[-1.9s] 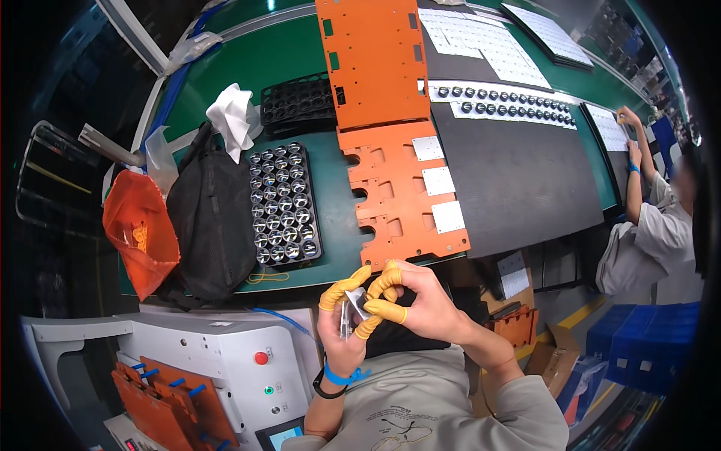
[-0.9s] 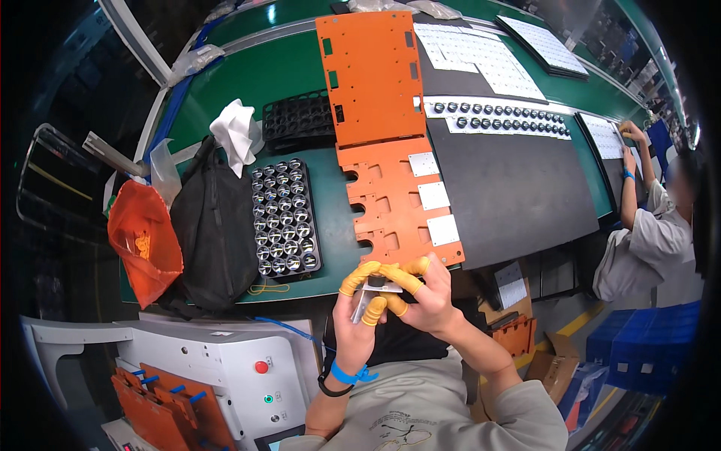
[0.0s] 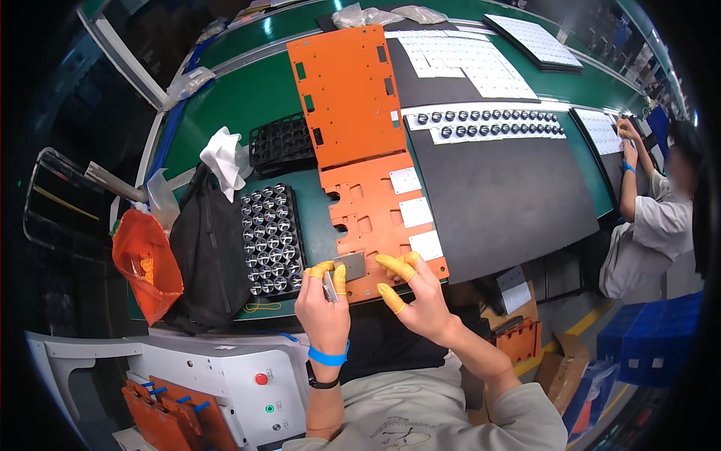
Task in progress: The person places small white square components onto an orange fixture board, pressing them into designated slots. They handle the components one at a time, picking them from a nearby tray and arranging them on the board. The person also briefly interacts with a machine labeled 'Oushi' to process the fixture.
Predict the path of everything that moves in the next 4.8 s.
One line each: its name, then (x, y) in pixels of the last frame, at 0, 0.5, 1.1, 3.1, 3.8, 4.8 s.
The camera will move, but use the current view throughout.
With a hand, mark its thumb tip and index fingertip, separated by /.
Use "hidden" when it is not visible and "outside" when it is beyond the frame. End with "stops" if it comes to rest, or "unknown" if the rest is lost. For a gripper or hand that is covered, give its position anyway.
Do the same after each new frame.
white square plate: (330, 288) (335, 284) (339, 295) (317, 337) (332, 332) (362, 319)
round black and silver component: hidden hidden hidden (325, 333) (341, 328) (361, 311)
left hand: (339, 270)/(329, 267) (343, 270)/(336, 272) (346, 286)/(331, 272) (332, 352)/(316, 305) (355, 345)/(335, 302) (354, 318)/(364, 289)
right hand: (380, 290)/(381, 258) (380, 292)/(381, 261) (378, 287)/(377, 258) (331, 342)/(321, 319) (348, 339)/(337, 318) (373, 330)/(360, 301)

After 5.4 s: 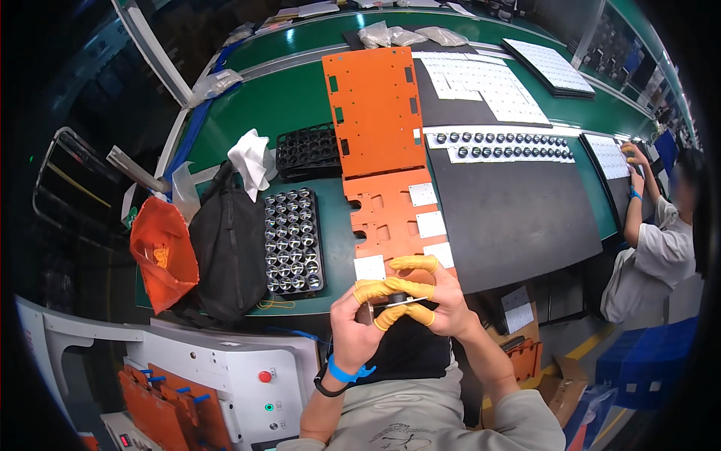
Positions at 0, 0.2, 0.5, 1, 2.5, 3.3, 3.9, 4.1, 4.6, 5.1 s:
white square plate: (394, 302) (371, 263) (360, 233) stops
white square plate: (370, 312) (337, 282) hidden hidden hidden hidden hidden hidden (337, 341) (338, 352)
left hand: (403, 302)/(391, 286) (366, 263)/(351, 262) (356, 235)/(341, 239) (357, 235)/(344, 239) (350, 236)/(341, 242) (344, 248)/(340, 246) (355, 244)/(346, 251) (356, 243)/(344, 248) (360, 321)/(345, 300) (349, 356)/(351, 333)
right hand: (398, 311)/(392, 281) (401, 297)/(393, 270) (400, 294)/(391, 268) (404, 292)/(393, 270) (399, 294)/(391, 274) (396, 295)/(391, 274) (393, 292)/(389, 273) (396, 288)/(391, 271) (392, 290)/(387, 269) (320, 252)/(325, 239)

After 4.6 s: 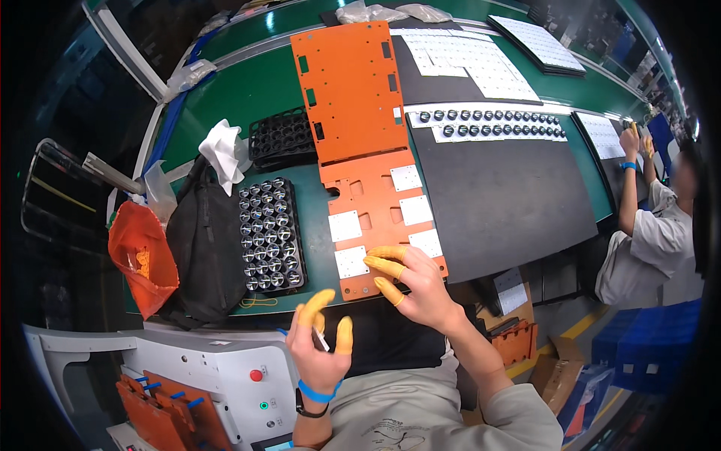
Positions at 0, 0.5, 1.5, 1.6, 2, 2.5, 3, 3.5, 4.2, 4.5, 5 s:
white square plate: (321, 339) (324, 351) (312, 341) (311, 338) (327, 339) (323, 338) (330, 311) (369, 296) (327, 190) (336, 190) (339, 187)
round black and silver component: hidden hidden (306, 284) (324, 320) (335, 324) (334, 336) (333, 305) (374, 291) hidden hidden hidden
left hand: (344, 317)/(327, 296) (335, 355)/(336, 330) (327, 366)/(307, 311) (328, 367)/(302, 310) (345, 364)/(318, 308) (304, 351)/(332, 311) (339, 325)/(324, 285) (369, 302)/(367, 281) (316, 191)/(305, 195) (323, 194)/(316, 198) (327, 196)/(321, 196)
right hand: (377, 282)/(370, 261) (299, 245)/(303, 231) (314, 295)/(317, 274) (328, 329)/(325, 307) (346, 334)/(333, 311) (346, 345)/(337, 324) (343, 327)/(333, 296) (365, 304)/(369, 274) (361, 275)/(362, 242) (363, 276)/(358, 247) (359, 275)/(356, 251)

